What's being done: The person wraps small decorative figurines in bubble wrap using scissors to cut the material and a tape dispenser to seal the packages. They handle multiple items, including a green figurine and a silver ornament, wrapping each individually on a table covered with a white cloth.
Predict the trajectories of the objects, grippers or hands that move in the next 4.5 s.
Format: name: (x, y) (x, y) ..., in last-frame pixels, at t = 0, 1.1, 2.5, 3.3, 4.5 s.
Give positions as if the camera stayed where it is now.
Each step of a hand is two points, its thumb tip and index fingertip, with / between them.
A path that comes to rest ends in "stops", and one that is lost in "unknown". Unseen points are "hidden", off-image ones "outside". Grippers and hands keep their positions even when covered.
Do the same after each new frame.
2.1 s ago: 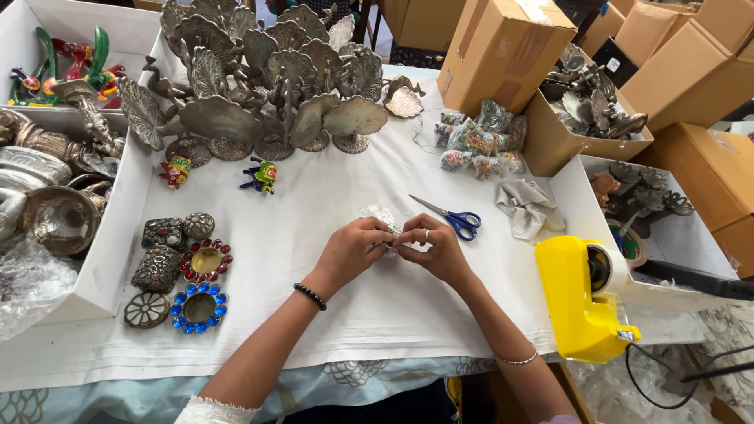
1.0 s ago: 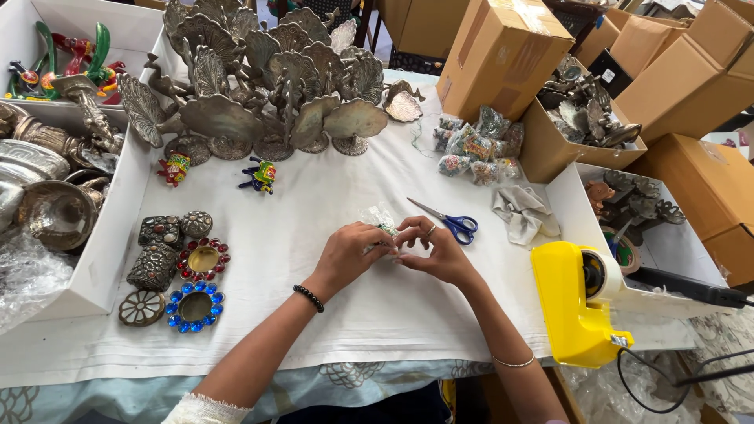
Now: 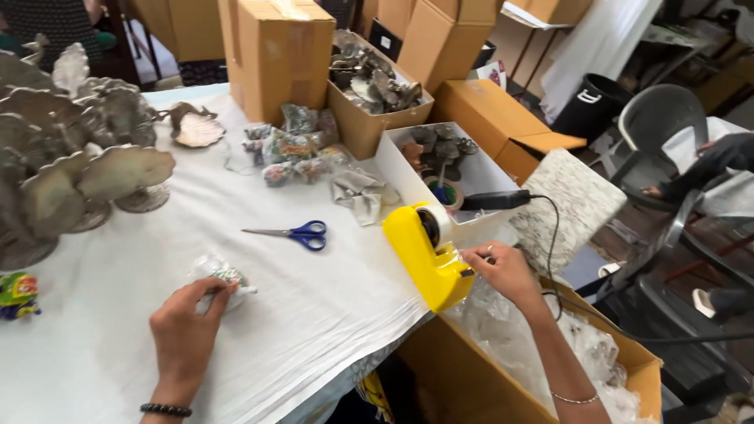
left hand: (229, 288)/(221, 283) (228, 288)/(218, 272) (221, 280)/(203, 258) (225, 282)/(185, 246) (231, 298)/(195, 296)
right hand: (466, 255)/(468, 253) (478, 269)/(482, 255) (441, 278)/(456, 252) (232, 286)/(231, 251) (413, 236)/(450, 196)

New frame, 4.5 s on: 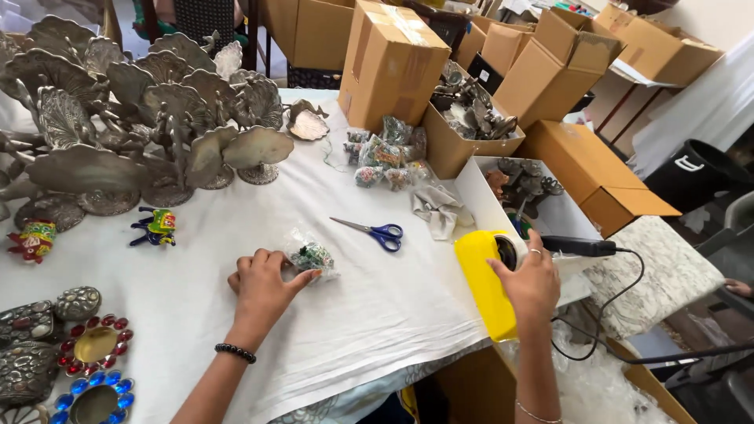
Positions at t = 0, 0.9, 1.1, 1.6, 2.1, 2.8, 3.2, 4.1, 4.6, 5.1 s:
yellow tape dispenser: (495, 280) (491, 278) (491, 280) (480, 260) (454, 209) (468, 242) (467, 242) (465, 247) (458, 236) (474, 242)
crumpled light grey cloth: (439, 211) (439, 211) (439, 211) (439, 211) (439, 211) (439, 211) (430, 186) (432, 174) stops
right hand: (490, 262)/(535, 231) (479, 273)/(505, 224) (479, 274)/(507, 223) (468, 256)/(490, 201) (444, 201)/(472, 154) (456, 235)/(482, 179) (451, 232)/(470, 178) (454, 240)/(479, 196) (447, 229)/(471, 181) (324, 278)/(330, 217)

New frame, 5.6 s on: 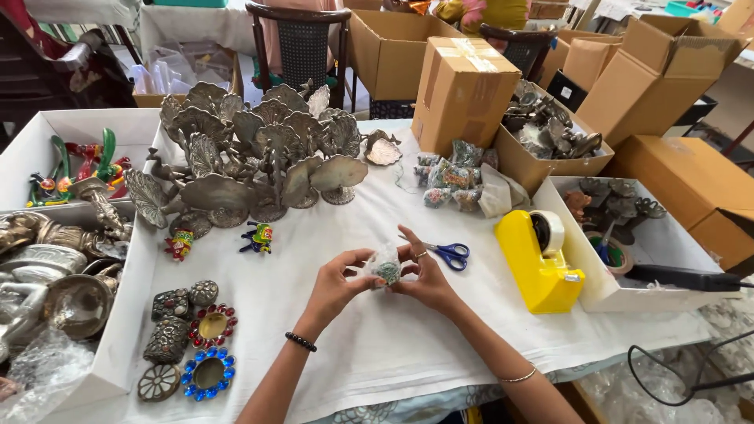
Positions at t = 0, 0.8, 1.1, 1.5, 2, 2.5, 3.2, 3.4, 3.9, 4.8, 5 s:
green figurine in bubble wrap: (385, 267) (383, 273) (383, 278) (390, 292) (392, 292) (391, 284) (383, 281) (386, 282) (387, 282) (380, 288) (381, 290)
left hand: (382, 282)/(374, 253) (387, 272)/(380, 262) (396, 294)/(388, 256) (402, 305)/(400, 272) (403, 307)/(401, 275) (403, 301)/(397, 284) (398, 296)/(394, 283) (403, 303)/(399, 286) (398, 289)/(398, 287) (374, 263)/(395, 266) (375, 263)/(399, 271)
right hand: (386, 291)/(400, 227) (395, 274)/(396, 268) (395, 275)/(397, 269) (403, 284)/(401, 275) (405, 281)/(407, 278) (413, 275)/(403, 245) (389, 286)/(395, 278) (388, 285)/(396, 276) (410, 265)/(406, 244) (388, 278)/(385, 268) (384, 277)/(385, 254)

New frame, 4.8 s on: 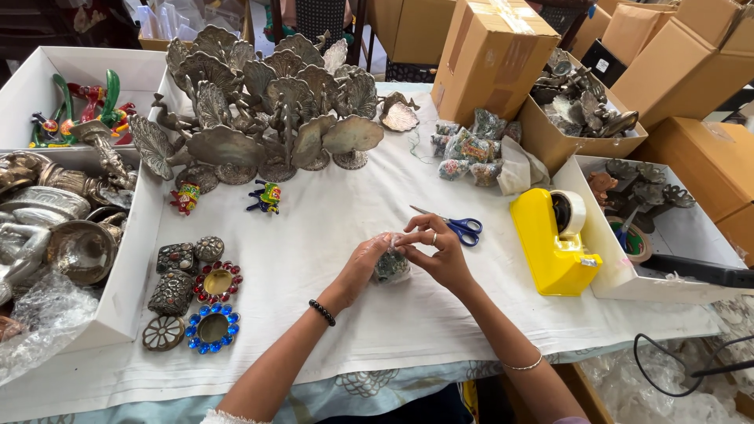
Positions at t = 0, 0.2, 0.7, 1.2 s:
left hand: (386, 236)/(407, 241) (387, 236)/(411, 246) (386, 237)/(397, 229) (389, 241)/(383, 228)

